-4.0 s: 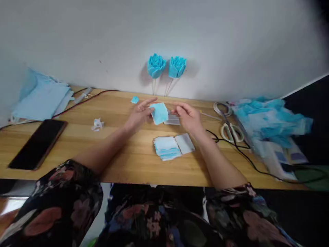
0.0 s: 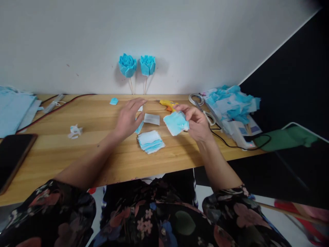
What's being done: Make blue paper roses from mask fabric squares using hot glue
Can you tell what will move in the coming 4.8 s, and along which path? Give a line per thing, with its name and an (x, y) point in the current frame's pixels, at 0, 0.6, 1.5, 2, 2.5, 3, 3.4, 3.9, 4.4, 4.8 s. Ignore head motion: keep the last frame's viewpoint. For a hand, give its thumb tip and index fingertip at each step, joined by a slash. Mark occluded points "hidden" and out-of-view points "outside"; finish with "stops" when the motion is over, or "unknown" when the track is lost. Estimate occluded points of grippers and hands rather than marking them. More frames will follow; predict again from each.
pleated white and blue fabric square: (140, 108) (140, 108) (140, 108) (140, 108) (140, 108) (140, 108) (140, 108) (140, 108) (140, 108) (133, 108)
white mask fabric square: (152, 119) (152, 119) (152, 119) (152, 119) (152, 119) (152, 119) (151, 121) (138, 128) stops
white and blue fabric square: (176, 123) (181, 124) hidden hidden (175, 136) stops
blue and white fabric petal piece: hidden hidden (145, 140) (150, 141) (191, 113) (176, 108) (160, 94) (157, 110) (155, 116) (155, 116)
left hand: (143, 112)/(147, 101) (145, 113)/(152, 109) (146, 112)/(152, 110) (156, 128)/(160, 125) (152, 132)/(153, 134) (153, 128)/(154, 129) (148, 123)/(148, 126) (131, 111)/(135, 111) (125, 117)/(127, 121) (129, 105)/(131, 100)
right hand: (183, 120)/(185, 121) (178, 118)/(178, 116) (154, 133)/(153, 134) (161, 134)/(163, 137) (185, 112)/(172, 110) (177, 108)/(173, 104) (166, 94)/(165, 92) (160, 109)/(157, 106) (153, 124)/(153, 128) (154, 132)/(153, 134)

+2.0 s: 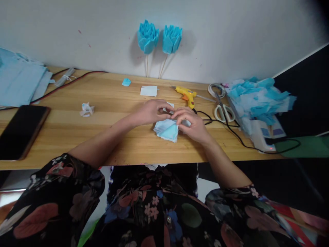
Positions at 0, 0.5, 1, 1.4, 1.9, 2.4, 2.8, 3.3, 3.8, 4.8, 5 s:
pleated white and blue fabric square: (149, 91) (149, 91) (149, 91) (149, 91) (149, 91) (149, 91) (147, 91) (150, 90) (142, 128) (141, 136) (141, 136)
white mask fabric square: (169, 107) (169, 107) (169, 107) (166, 108) (153, 113) stops
blue and white fabric petal piece: (168, 129) (226, 100) (207, 93) (185, 75) (179, 95) (182, 101) stops
blue mask fabric square: hidden hidden hidden hidden hidden hidden (166, 128) (166, 121) (169, 107) stops
left hand: (171, 117)/(175, 113) (164, 121)/(165, 123) (167, 116)/(167, 117) (161, 111)/(160, 114) (145, 95)/(148, 95) (137, 101)/(138, 105) (142, 88)/(144, 83) (146, 86)/(144, 87) (143, 120)/(146, 117) (166, 97)/(160, 106) (162, 96)/(155, 105)
right hand: (175, 123)/(177, 126) (209, 101)/(192, 98) (199, 95)/(194, 92) (188, 79)/(186, 77) (176, 96)/(172, 92) (167, 112)/(166, 116) (166, 121)/(165, 123) (168, 112)/(167, 113) (176, 102)/(172, 100) (174, 97)/(170, 98) (173, 96)/(169, 97)

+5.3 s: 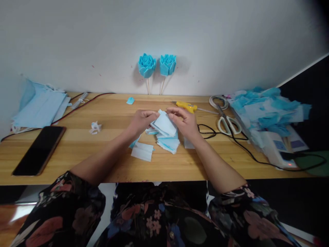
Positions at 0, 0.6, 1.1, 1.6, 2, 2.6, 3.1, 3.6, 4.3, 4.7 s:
blue and white fabric petal piece: (175, 123) (175, 123) (175, 123) (175, 123) (175, 123) (175, 123) (175, 123) (170, 122) (169, 125) (162, 115)
blue mask fabric square: (166, 123) (186, 108) (200, 110) (202, 109) (198, 110) (196, 113) (179, 156) (179, 156) hidden hidden
pale blue mask fabric square: hidden (163, 121) (172, 134) (177, 137) (170, 140) (167, 143) (159, 139) stops
left hand: (161, 114)/(153, 124) (159, 115)/(153, 123) (168, 131)/(160, 136) (175, 138)/(177, 133) (167, 133)/(163, 138) (158, 142)/(160, 141) (154, 122)/(149, 126) (162, 116)/(164, 116) (159, 101)/(171, 114) (162, 116)/(163, 114)
right hand: (169, 114)/(166, 112) (188, 100)/(184, 105) (194, 99)/(190, 99) (194, 98)/(190, 94) (189, 102)/(189, 98) (186, 100)/(182, 105) (172, 151)/(170, 151) (172, 150)/(170, 150) (167, 115)/(164, 111) (170, 104)/(164, 97)

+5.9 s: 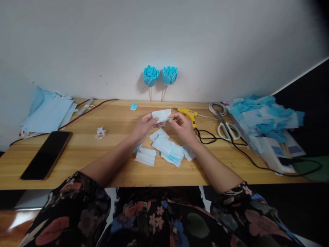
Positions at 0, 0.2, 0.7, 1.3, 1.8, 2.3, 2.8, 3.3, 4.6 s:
blue and white fabric petal piece: (162, 116) (162, 116) (163, 118) (159, 116) (161, 119) (159, 120) (161, 121) (164, 120) (168, 120)
left hand: (161, 118)/(162, 116) (161, 116)/(163, 116) (162, 121)/(162, 113) (162, 117)/(162, 118) (164, 120)/(163, 123) (164, 124)/(164, 119) (163, 124)/(162, 111) (162, 123)/(162, 107) (167, 122)/(163, 129)
right hand: (168, 120)/(169, 120) (169, 120)/(169, 113) (167, 121)/(169, 105) (171, 118)/(171, 105) (169, 125)/(163, 125) (165, 124)/(166, 124) (166, 122)/(169, 123) (166, 123)/(165, 121) (168, 120)/(167, 119)

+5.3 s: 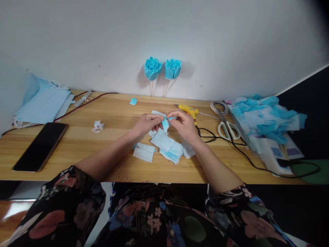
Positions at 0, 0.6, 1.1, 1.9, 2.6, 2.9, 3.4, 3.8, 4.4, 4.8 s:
right hand: (169, 120)/(167, 119) (169, 118)/(166, 120) (168, 115)/(169, 123) (168, 117)/(172, 124) (166, 119)/(172, 125) (167, 116)/(172, 123) (175, 110)/(173, 110) (167, 119)/(166, 116) (170, 121)/(169, 121) (173, 116)/(167, 112)

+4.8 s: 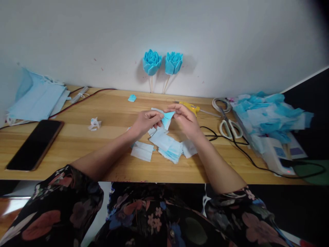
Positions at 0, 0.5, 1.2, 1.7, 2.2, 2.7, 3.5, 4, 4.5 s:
blue and white fabric petal piece: (168, 119) (166, 115) (163, 113) (164, 112) (164, 111) (166, 115) (162, 112) (161, 109) (155, 108)
yellow hot glue gun: (192, 108) (192, 108) (192, 108) (192, 108) (192, 108) (192, 108) (192, 109) (189, 102) (201, 96)
left hand: (166, 115)/(161, 124) (165, 112)/(159, 121) (163, 111)/(159, 119) (164, 112)/(160, 120) (163, 114)/(160, 122) (163, 116)/(159, 124) (162, 112)/(158, 120) (159, 109)/(156, 117) (154, 107)/(149, 114)
right hand: (173, 114)/(167, 109) (167, 114)/(170, 120) (172, 110)/(171, 110) (166, 116)/(168, 118) (167, 115)/(169, 116) (166, 114)/(170, 120) (198, 105)/(200, 112) (191, 109)/(190, 108) (192, 105)/(186, 103)

